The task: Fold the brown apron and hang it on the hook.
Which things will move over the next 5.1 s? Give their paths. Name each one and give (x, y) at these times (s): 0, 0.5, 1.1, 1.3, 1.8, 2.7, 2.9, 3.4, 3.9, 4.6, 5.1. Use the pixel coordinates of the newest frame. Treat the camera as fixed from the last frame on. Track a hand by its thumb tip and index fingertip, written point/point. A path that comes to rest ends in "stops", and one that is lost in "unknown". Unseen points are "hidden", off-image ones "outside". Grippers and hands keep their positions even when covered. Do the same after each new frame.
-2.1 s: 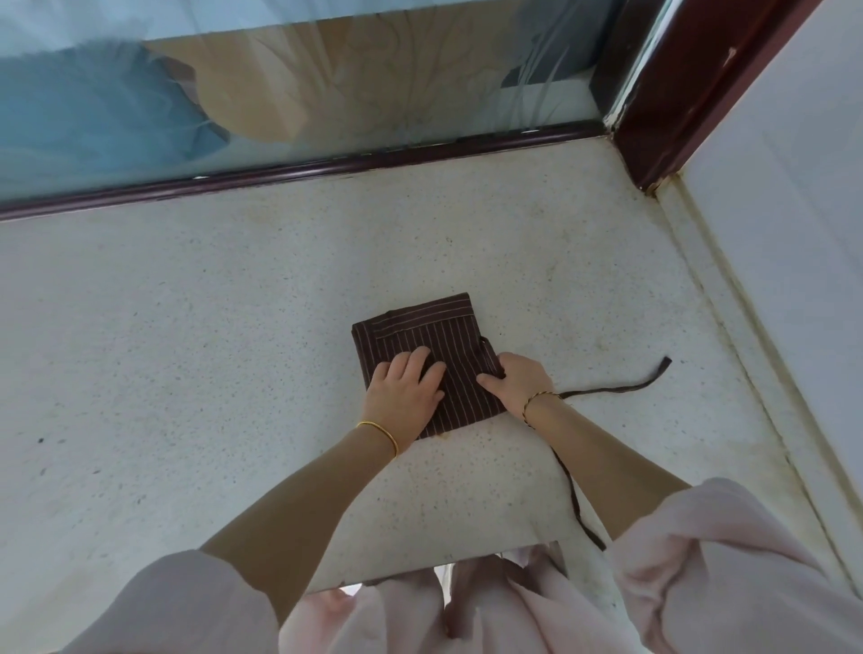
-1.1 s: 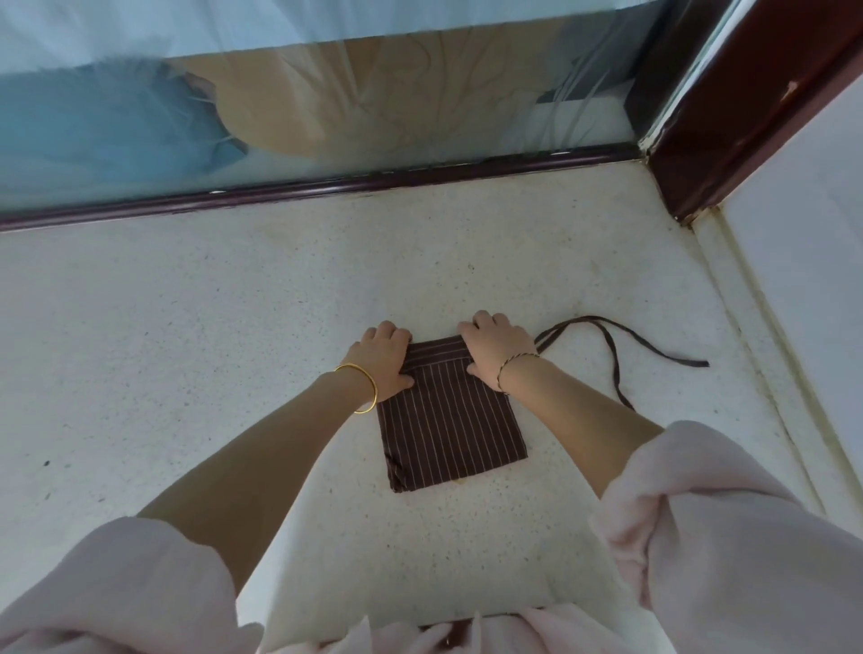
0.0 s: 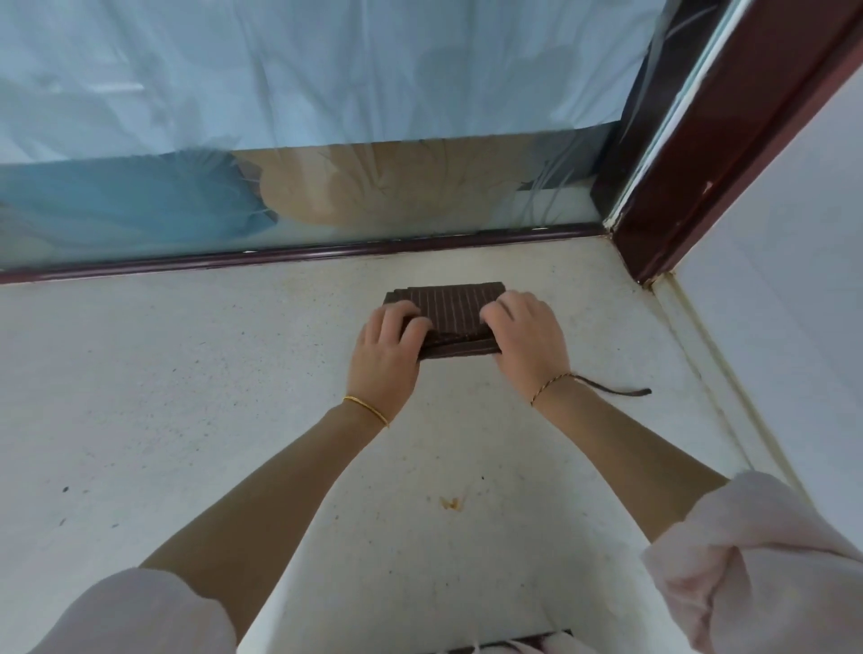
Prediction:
brown striped apron: (450, 318) (458, 468) (452, 483) (452, 481) (457, 478) (458, 477) (463, 466) (477, 445) (479, 448) (480, 460) (443, 433)
left hand: (422, 343)/(421, 326) (427, 493)/(433, 471) (407, 460)/(398, 461) (408, 452)/(397, 456) (455, 457)/(448, 427) (454, 463)/(450, 439) (456, 448)/(447, 429) (471, 422)/(455, 407) (474, 430)/(475, 422) (470, 437)/(477, 417) (430, 409)/(422, 397)
right hand: (502, 342)/(493, 324) (490, 492)/(490, 468) (485, 446)/(496, 458) (488, 439)/(503, 452) (475, 441)/(498, 452) (535, 453)/(532, 430) (534, 428)/(535, 429) (516, 430)/(496, 436) (493, 443)/(479, 439) (501, 384)/(490, 387) (478, 426)/(475, 428)

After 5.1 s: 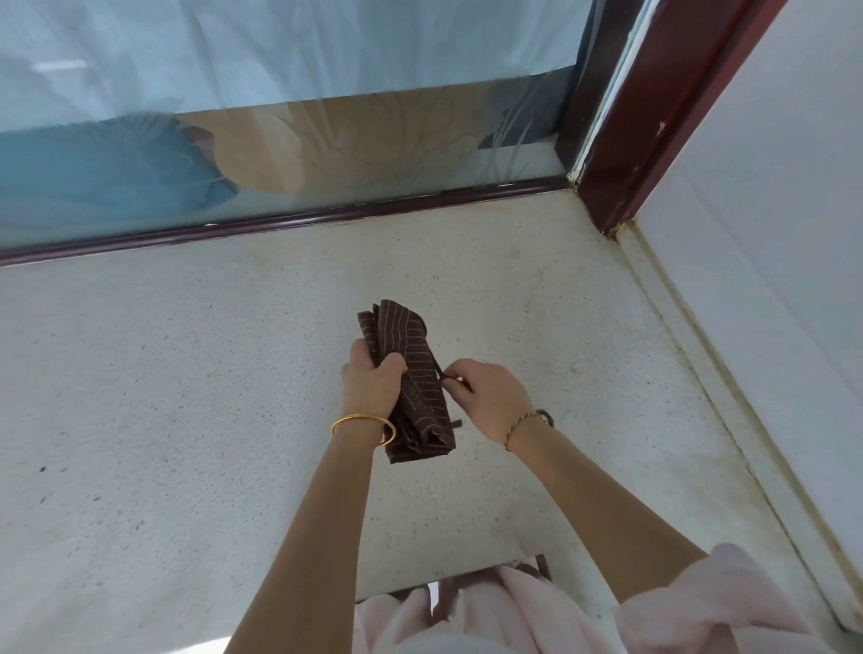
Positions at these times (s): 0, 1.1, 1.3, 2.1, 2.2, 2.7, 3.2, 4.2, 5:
brown striped apron: (411, 382) (441, 380) (447, 381) (448, 382) (436, 373) (452, 380) (465, 356) (465, 402) (435, 422)
left hand: (396, 358)/(388, 348) (442, 388)/(430, 403) (428, 390)/(421, 397) (422, 381)/(427, 383) (419, 382)/(424, 384) (425, 376)/(427, 375) (449, 356)/(454, 349) (428, 398)/(415, 405) (456, 407)/(476, 397)
right hand: (445, 372)/(444, 376) (434, 424)/(434, 419) (436, 422)/(427, 419) (426, 406)/(425, 419) (439, 385)/(447, 395) (477, 359)/(476, 375) (472, 351)/(468, 356) (477, 393)/(463, 364) (469, 424)/(466, 403)

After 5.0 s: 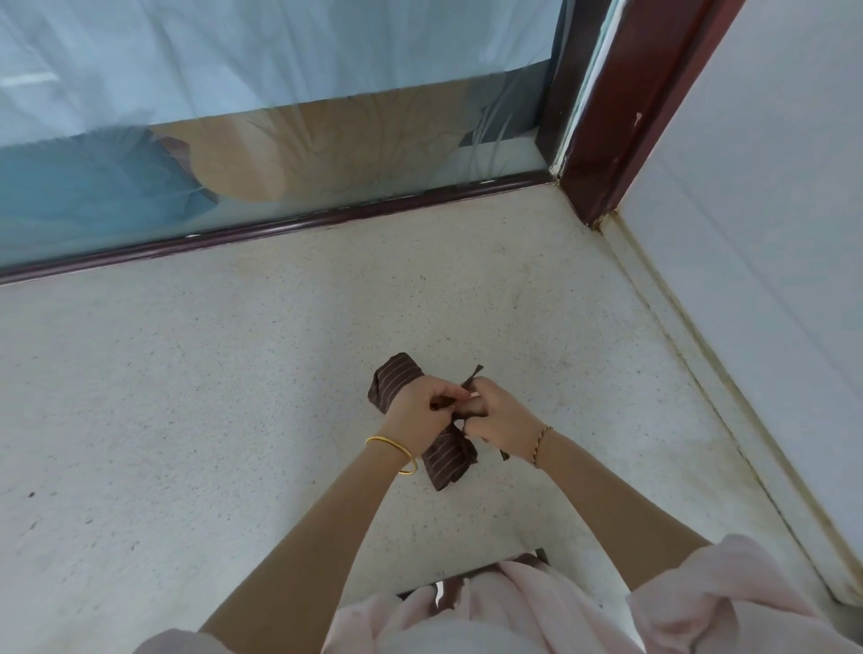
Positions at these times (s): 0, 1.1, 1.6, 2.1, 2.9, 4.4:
brown striped apron: (429, 423) (432, 413) (439, 405) (442, 404) (436, 406) (449, 398)
left hand: (449, 407)/(469, 396) (452, 394)/(454, 390) (448, 398)/(459, 393) (451, 389)/(433, 390) (456, 393)/(460, 388) (446, 397)/(453, 382)
right hand: (462, 424)/(459, 403) (455, 410)/(459, 415) (462, 390)/(453, 389) (467, 387)/(466, 399) (460, 375)/(467, 389) (469, 384)/(457, 380)

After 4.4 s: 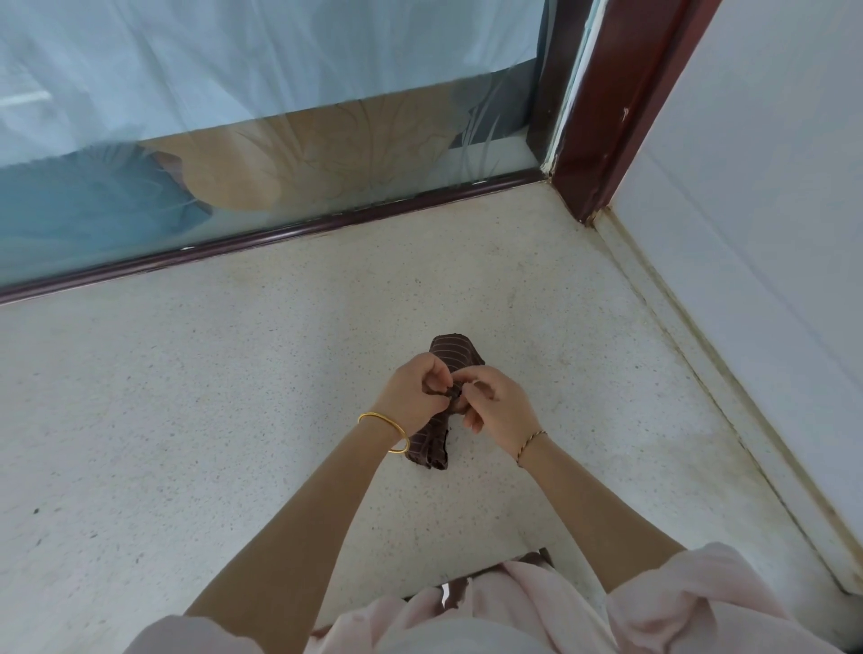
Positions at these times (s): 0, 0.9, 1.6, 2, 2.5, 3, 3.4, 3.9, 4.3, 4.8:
brown striped apron: (445, 401) (447, 403) (440, 409) (444, 405) (441, 386) (520, 315) (805, 194) hidden hidden hidden
left hand: (443, 400)/(448, 384) (437, 389)/(445, 390) (440, 397)/(433, 395) (423, 401)/(412, 404) (428, 397)/(419, 362) (504, 302)/(504, 302) (765, 9)/(771, 103) unknown
right hand: (465, 386)/(452, 382) (453, 388)/(449, 399) (447, 398)/(445, 398) (461, 398)/(461, 398) (463, 365)/(459, 368) (538, 356)/(547, 299) (819, 206)/(843, 176) unknown

